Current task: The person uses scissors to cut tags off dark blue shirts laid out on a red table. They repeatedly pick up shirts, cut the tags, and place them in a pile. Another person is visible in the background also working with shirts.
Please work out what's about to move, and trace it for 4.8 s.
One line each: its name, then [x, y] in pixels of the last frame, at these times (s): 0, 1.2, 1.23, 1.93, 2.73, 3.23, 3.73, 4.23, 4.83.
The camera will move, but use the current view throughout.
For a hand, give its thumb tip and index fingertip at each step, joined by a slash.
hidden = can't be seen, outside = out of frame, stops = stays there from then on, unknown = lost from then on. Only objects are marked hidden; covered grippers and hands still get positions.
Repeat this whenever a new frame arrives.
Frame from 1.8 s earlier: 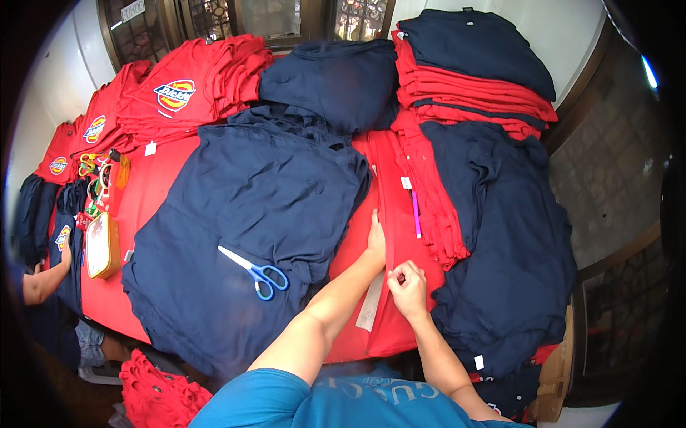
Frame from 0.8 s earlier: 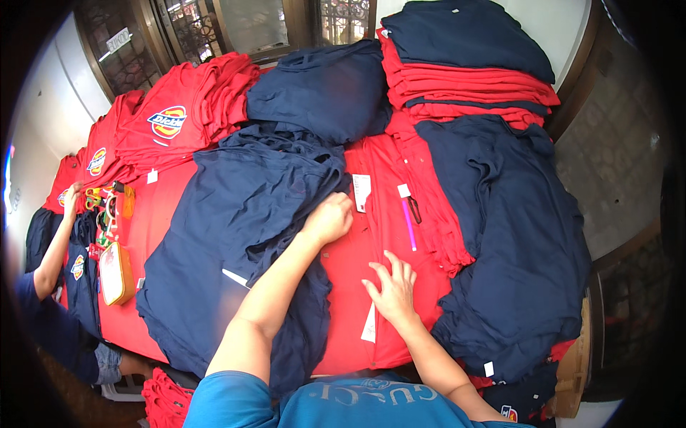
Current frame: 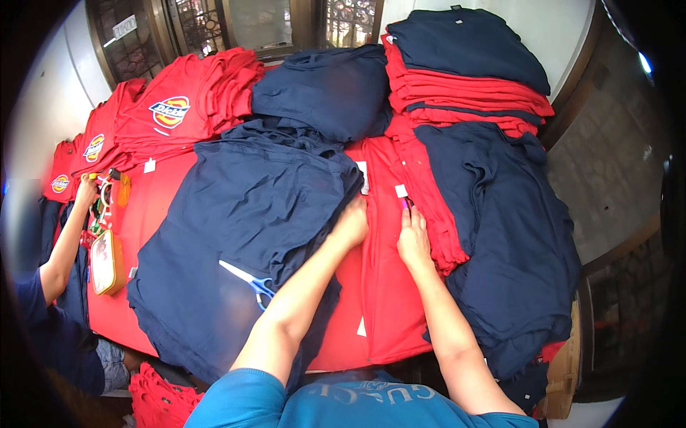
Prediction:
stack of red shirts: [163, 399] [163, 399] [163, 399] [163, 399] [163, 399] [163, 399] [163, 399] [163, 399] outside
left hand: [366, 215]/[364, 199] [257, 372]/[231, 358] [261, 374]/[235, 359] [253, 404]/[248, 393] [143, 308]/[128, 302] [149, 313]/[134, 305] [145, 309]/[130, 302] [166, 365]/[157, 360] outside
right hand: [403, 231]/[403, 210] [382, 185]/[384, 173] [373, 186]/[374, 172] [184, 328]/[179, 319] [106, 228]/[107, 226] [99, 175]/[102, 171] [78, 185]/[77, 180] [254, 223]/[245, 209] [273, 228]/[268, 213]

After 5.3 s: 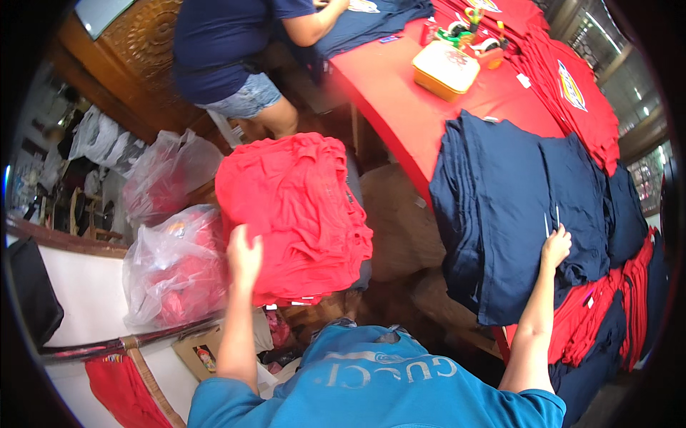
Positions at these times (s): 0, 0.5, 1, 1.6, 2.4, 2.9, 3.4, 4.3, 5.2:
stack of red shirts: [295, 217] [294, 219] [296, 214] [292, 225] [526, 329] outside outside outside outside
ballpoint pen with black ends: [557, 216] [559, 216] [562, 222] [560, 235] stops
left hand: [258, 238]/[246, 226] [243, 236]/[230, 235] [266, 224]/[238, 215] [245, 207]/[254, 191] [540, 317]/[549, 294] outside outside outside [386, 367]/[392, 370]
right hand: [556, 232]/[563, 225] [557, 230]/[563, 226] [559, 234]/[565, 229] [486, 277]/[485, 257] [489, 387]/[489, 360] outside outside [223, 399]/[223, 397] [192, 384]/[193, 384]

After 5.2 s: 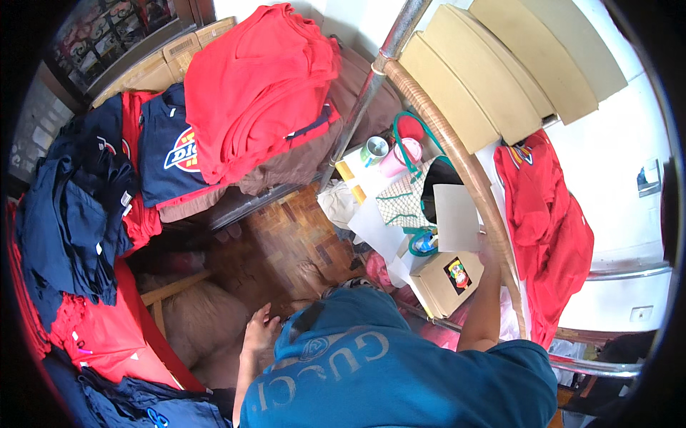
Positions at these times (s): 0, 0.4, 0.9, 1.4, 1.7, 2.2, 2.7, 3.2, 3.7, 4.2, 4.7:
ballpoint pen with black ends: outside outside outside outside outside outside [110, 343] [111, 343] [85, 327] stops
white notebook: [457, 218] [362, 230] [148, 366] [119, 348] [116, 346] [115, 341] [112, 356] [120, 337] stops
left hand: [278, 320]/[268, 305] [297, 303]/[281, 271] [177, 368]/[169, 357] [130, 349]/[129, 362] [135, 332]/[124, 346] [145, 333]/[129, 340] [130, 357]/[137, 351] [145, 380]/[151, 375] [145, 348]/[134, 347] [145, 345]/[131, 346] [142, 341]/[130, 341]
right hand: [477, 233]/[476, 229] [401, 252]/[396, 243] [188, 371]/[177, 370] [115, 350]/[112, 348] [145, 418]/[147, 420] [152, 426]/outside [124, 351]/[126, 350] [127, 349]/[107, 343] [93, 330]/[84, 331] stops

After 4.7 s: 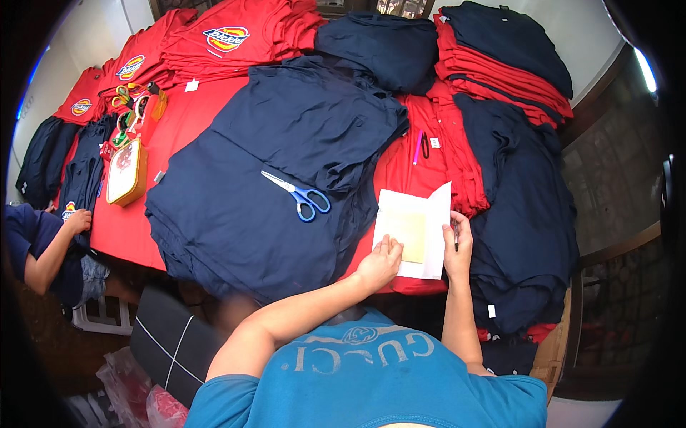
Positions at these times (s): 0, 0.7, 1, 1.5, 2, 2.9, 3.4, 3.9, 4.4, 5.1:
ballpoint pen with black ends: [457, 233] [435, 237] [430, 246] [423, 251] [452, 250] [464, 249] [437, 256] [445, 214] [433, 213] [435, 212]
left hand: [391, 259]/[398, 242] [389, 259]/[395, 243] [389, 265]/[394, 251] [383, 261]/[393, 252] [370, 235]/[364, 235] [391, 255]/[395, 258] [407, 274]/[409, 261] [401, 264]/[408, 242] [399, 260]/[404, 238] [400, 259]/[404, 238]
right hand: [446, 225]/[448, 214] [421, 230]/[430, 220] [409, 243]/[428, 223] [408, 254]/[432, 226] [439, 246]/[451, 225] [446, 246]/[456, 226] [423, 237]/[433, 222] [432, 196]/[423, 197] [420, 195]/[418, 202] [423, 197]/[420, 201]

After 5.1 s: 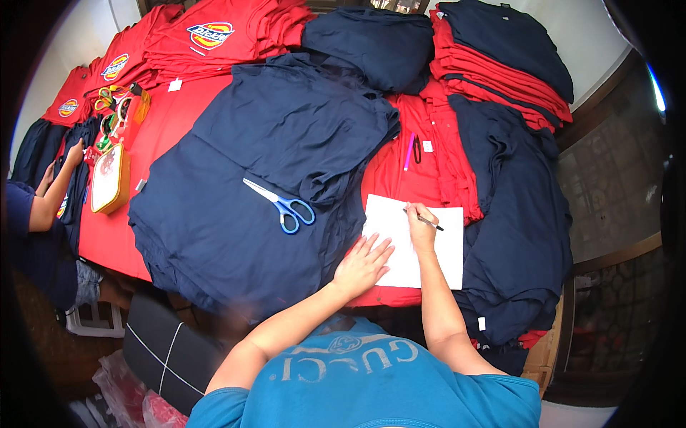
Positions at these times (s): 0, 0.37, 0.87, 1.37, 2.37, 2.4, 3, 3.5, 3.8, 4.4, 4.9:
ballpoint pen with black ends: [424, 220] [429, 218] [440, 220] [390, 283] [405, 252] [408, 252] [436, 234] [426, 235] [431, 249] [390, 306] [388, 285]
right hand: [413, 204]/[410, 208] [415, 203]/[411, 208] [427, 203]/[419, 206] [381, 274]/[390, 258] [397, 243]/[404, 227] [402, 241]/[409, 226] [429, 212]/[422, 206] [423, 216]/[413, 213] [419, 229]/[413, 226] [381, 301]/[386, 284] [379, 280]/[387, 262]

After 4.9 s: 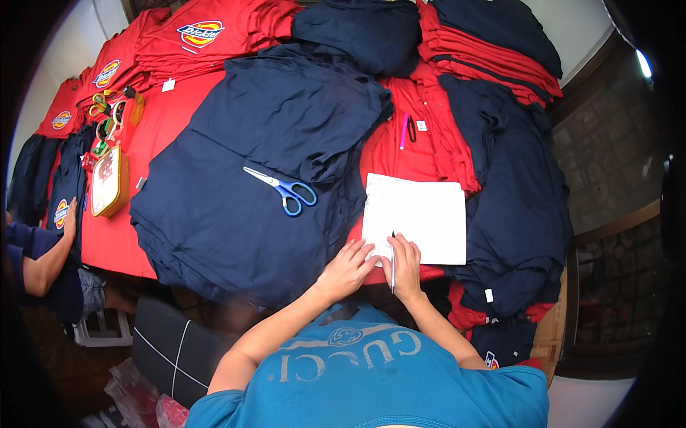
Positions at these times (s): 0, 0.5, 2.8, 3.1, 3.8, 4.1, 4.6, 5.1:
ballpoint pen with black ends: [393, 263] [436, 220] [435, 216] [434, 215] [442, 227] [423, 249] [418, 246] [408, 239]
right hand: [384, 259]/[391, 240] [423, 204]/[426, 192] [426, 203]/[421, 207] [427, 202]/[423, 209] [429, 220]/[422, 217] [415, 240]/[406, 250] [407, 237]/[402, 250] [397, 244]/[402, 234]

